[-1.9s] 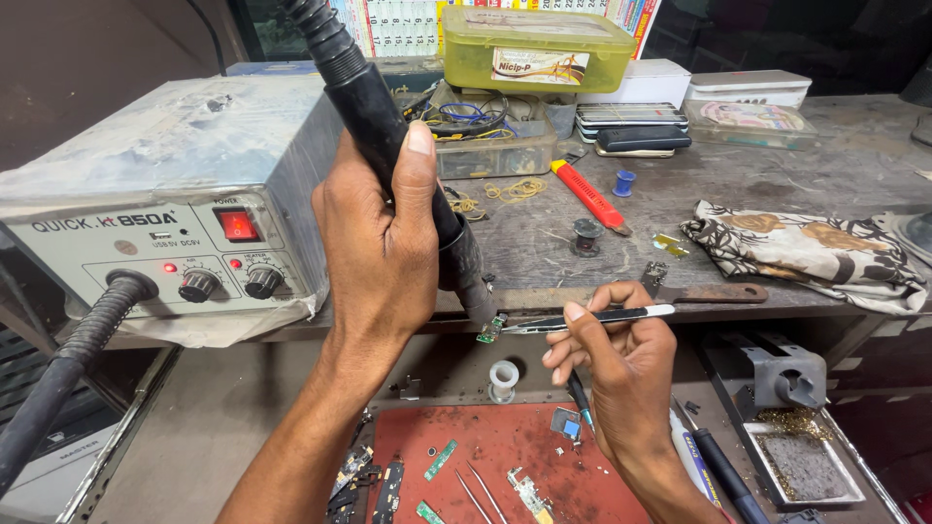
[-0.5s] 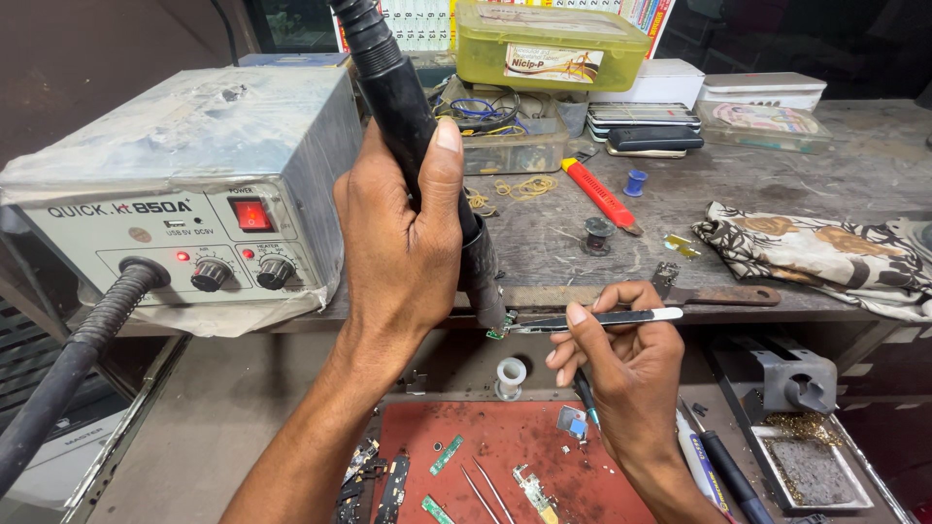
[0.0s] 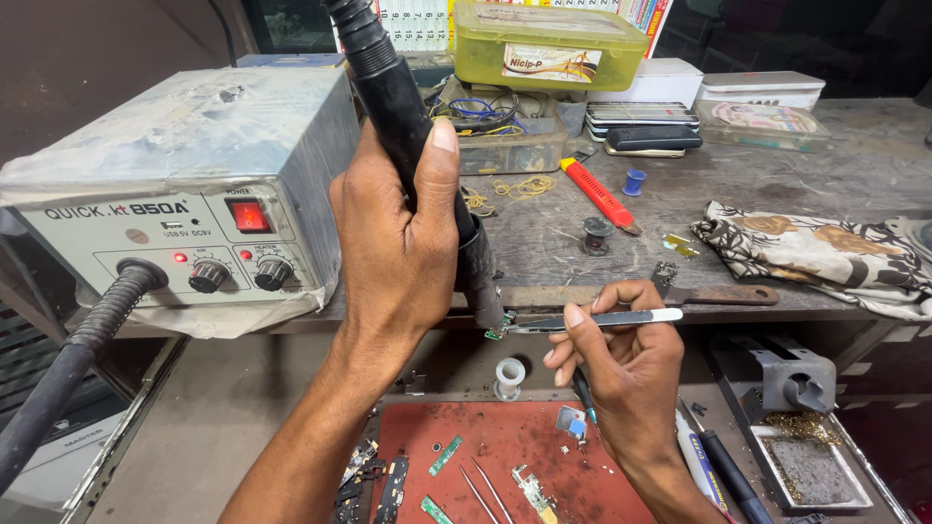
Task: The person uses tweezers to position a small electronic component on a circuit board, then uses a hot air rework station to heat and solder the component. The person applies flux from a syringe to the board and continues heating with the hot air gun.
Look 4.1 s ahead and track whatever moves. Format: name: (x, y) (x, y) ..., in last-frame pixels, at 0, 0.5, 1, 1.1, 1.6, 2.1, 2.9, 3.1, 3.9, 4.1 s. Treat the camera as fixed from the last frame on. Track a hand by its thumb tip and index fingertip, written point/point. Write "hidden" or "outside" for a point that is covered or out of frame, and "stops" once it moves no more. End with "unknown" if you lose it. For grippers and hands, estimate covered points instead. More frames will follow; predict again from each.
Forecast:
long metal tweezers: (600, 320) (600, 318) (600, 319) (605, 320) (606, 322) (651, 286) (621, 303) (624, 313) (626, 312) (636, 316)
left hand: (444, 125)/(444, 145) (444, 124)/(444, 144) (444, 123)/(444, 143) (444, 124)/(444, 140) (442, 116)/(439, 133) (440, 117)/(437, 128) (438, 113)/(438, 117) (435, 108)/(436, 120) (434, 115)/(436, 137) (434, 113)/(435, 131)
right hand: (573, 311)/(594, 310) (575, 309)/(596, 306) (579, 309)/(597, 307) (585, 310)/(601, 309) (583, 312)/(604, 308) (628, 277)/(621, 269) (595, 328)/(595, 301) (594, 341)/(598, 313) (600, 337)/(596, 305) (605, 341)/(601, 313)

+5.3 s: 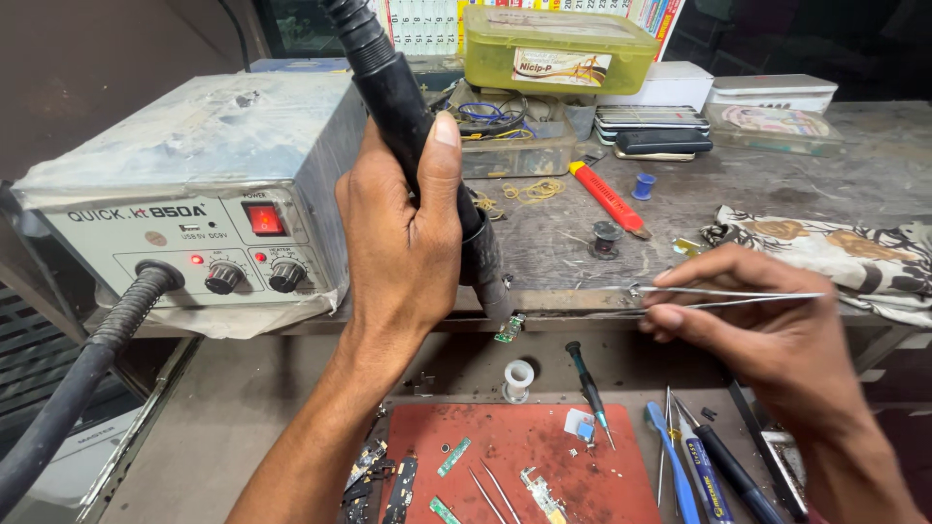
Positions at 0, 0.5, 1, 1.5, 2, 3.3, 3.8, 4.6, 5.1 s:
long metal tweezers: (714, 297) (633, 316) (610, 327) stops
left hand: (447, 121)/(445, 140) (441, 119)/(443, 136) (443, 119)/(441, 136) (445, 121)/(446, 128) (447, 123)/(443, 114) (452, 123)/(449, 130) (448, 121)/(445, 111) (449, 119)/(445, 106) (447, 124)/(447, 115)
right hand: (667, 316)/(664, 285) (603, 307)/(609, 310) (582, 319)/(589, 322) stops

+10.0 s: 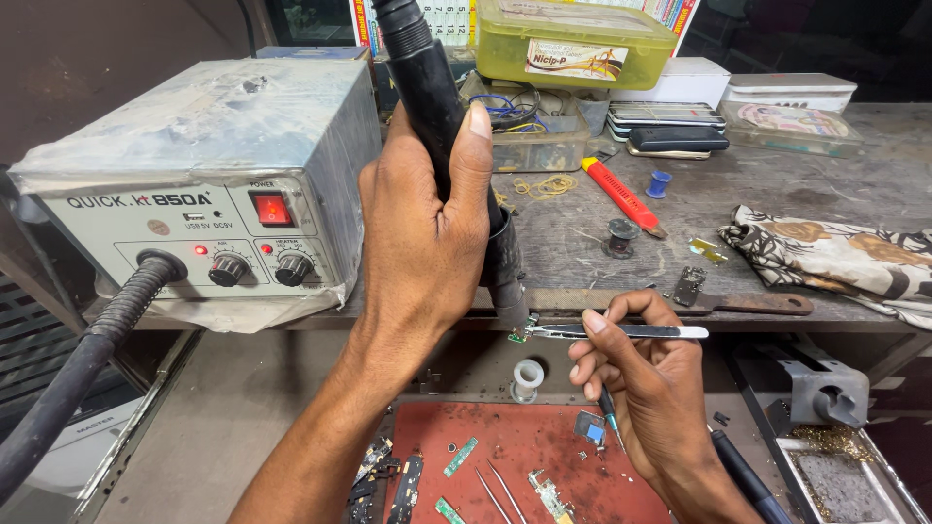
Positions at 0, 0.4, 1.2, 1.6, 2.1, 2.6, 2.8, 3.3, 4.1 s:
black hot air gun: (444, 140) (444, 139) (431, 147) (416, 138) (431, 140) (475, 151) (471, 151) (467, 148) (457, 146)
long metal tweezers: (620, 332) (622, 331) (648, 329) (635, 342) (838, 457) (811, 478) (806, 478) (788, 481) (804, 459)
small silver connector component: (530, 326) (530, 325) (549, 316) (534, 312) (722, 391) (722, 418) (717, 421) (697, 429) (715, 405)
left hand: (479, 114)/(475, 123) (478, 114)/(471, 116) (465, 102)/(456, 94) (450, 91)/(451, 110) (464, 103)/(462, 110) (517, 128)/(504, 145) (517, 124)/(507, 124) (508, 121)/(500, 132) (498, 120)/(491, 125)
right hand: (594, 321)/(606, 321) (597, 321)/(608, 320) (627, 316)/(637, 316) (612, 328)/(626, 327) (831, 442)/(845, 453) (807, 461)/(818, 472) (803, 459)/(811, 462) (782, 467)/(790, 466) (799, 440)/(808, 441)

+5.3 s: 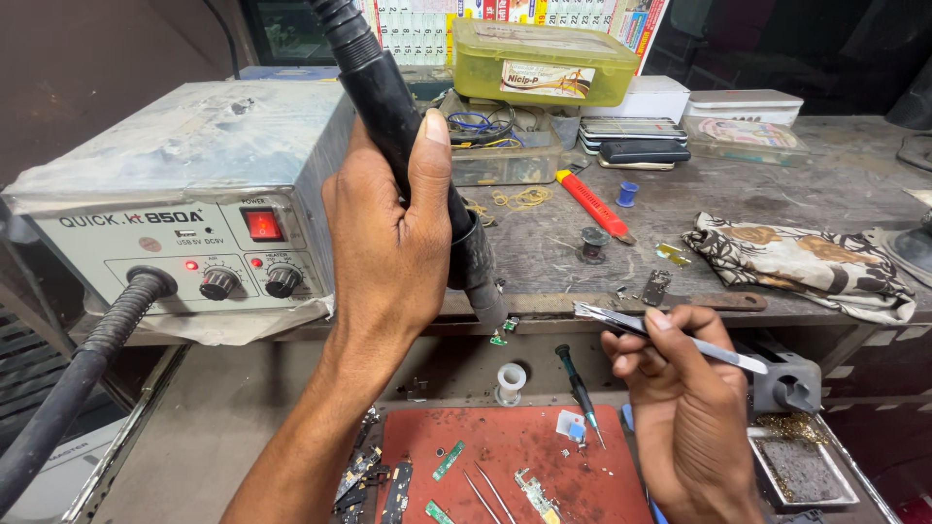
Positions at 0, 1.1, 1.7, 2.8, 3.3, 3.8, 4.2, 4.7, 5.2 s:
black hot air gun: (403, 148) (384, 140) (376, 133) (235, 450) (252, 472) (255, 445) (228, 437) (261, 384) (345, 233)
long metal tweezers: (670, 336) (633, 374) (620, 401) (627, 441) (572, 455) (565, 464) (612, 429) (638, 379) (641, 360)
small silver connector component: (582, 310) (547, 370) (579, 391) (561, 426) (494, 455) (456, 472) stops
left hand: (436, 118)/(433, 135) (408, 108)/(409, 131) (410, 96)/(407, 124) (176, 445)/(213, 418) (194, 479)/(217, 447) (192, 457)/(216, 424) (154, 452)/(189, 418) (193, 372)/(230, 358) (334, 192)/(334, 221)
right hand: (659, 323)/(668, 323) (616, 360)/(626, 360) (633, 388)/(635, 389) (631, 422)/(639, 429) (535, 444)/(551, 453) (526, 458)/(549, 470) (570, 417)/(574, 413) (607, 386)/(611, 362) (603, 366)/(611, 344)

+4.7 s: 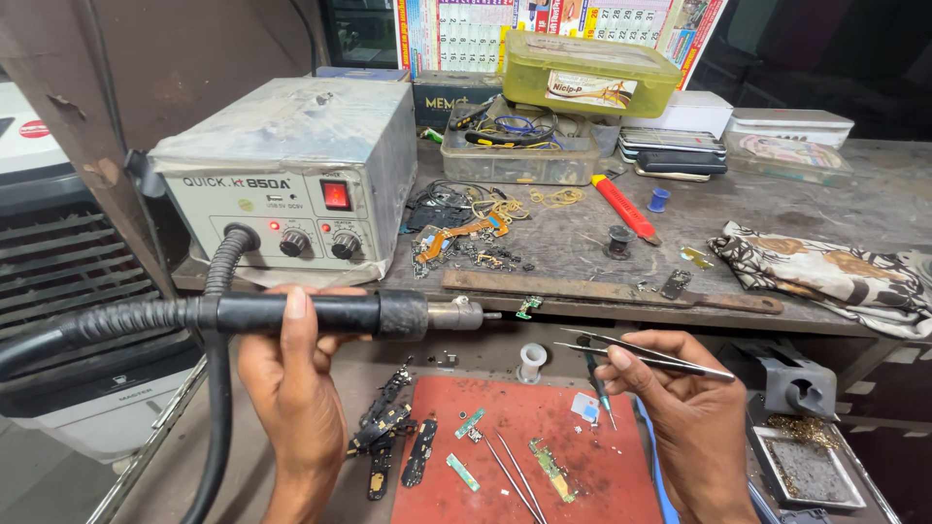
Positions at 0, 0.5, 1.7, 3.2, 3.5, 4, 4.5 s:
black hot air gun: (338, 314) (412, 202) (453, 166) (468, 178) (470, 181) (467, 180) (462, 176)
long metal tweezers: (648, 354) (652, 338) (595, 473) (586, 463) stops
flux syringe with blue label: (684, 463) (684, 463) (684, 463) (684, 463) (684, 463) (684, 463) (695, 482)
left hand: (293, 296)/(316, 292) (409, 168)/(404, 193) (474, 138)/(461, 152) (485, 149)/(474, 162) (487, 155)/(474, 166) (482, 154)/(474, 163) (477, 151)/(469, 169)
right hand: (620, 360)/(626, 342) (619, 345)/(628, 328) (606, 477)/(626, 474) (665, 441)/(679, 436) (680, 461)/(698, 448) (680, 488)/(701, 452) (717, 510)/(706, 491)

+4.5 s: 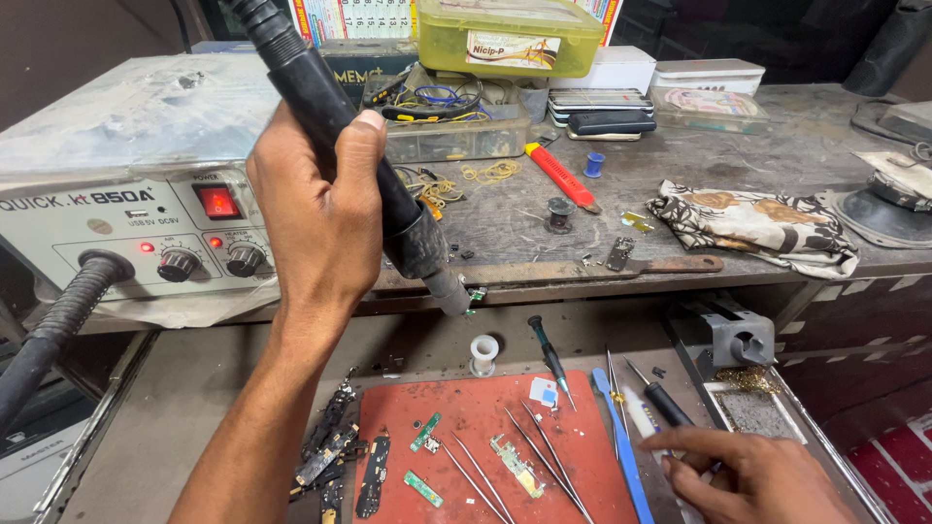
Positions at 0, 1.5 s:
black hot air gun: (352, 154) (319, 140)
flux syringe with blue label: (655, 442) (617, 202)
left hand: (365, 119)/(361, 144) (335, 95)/(330, 103)
right hand: (682, 475)/(668, 454) (781, 141)/(645, 208)

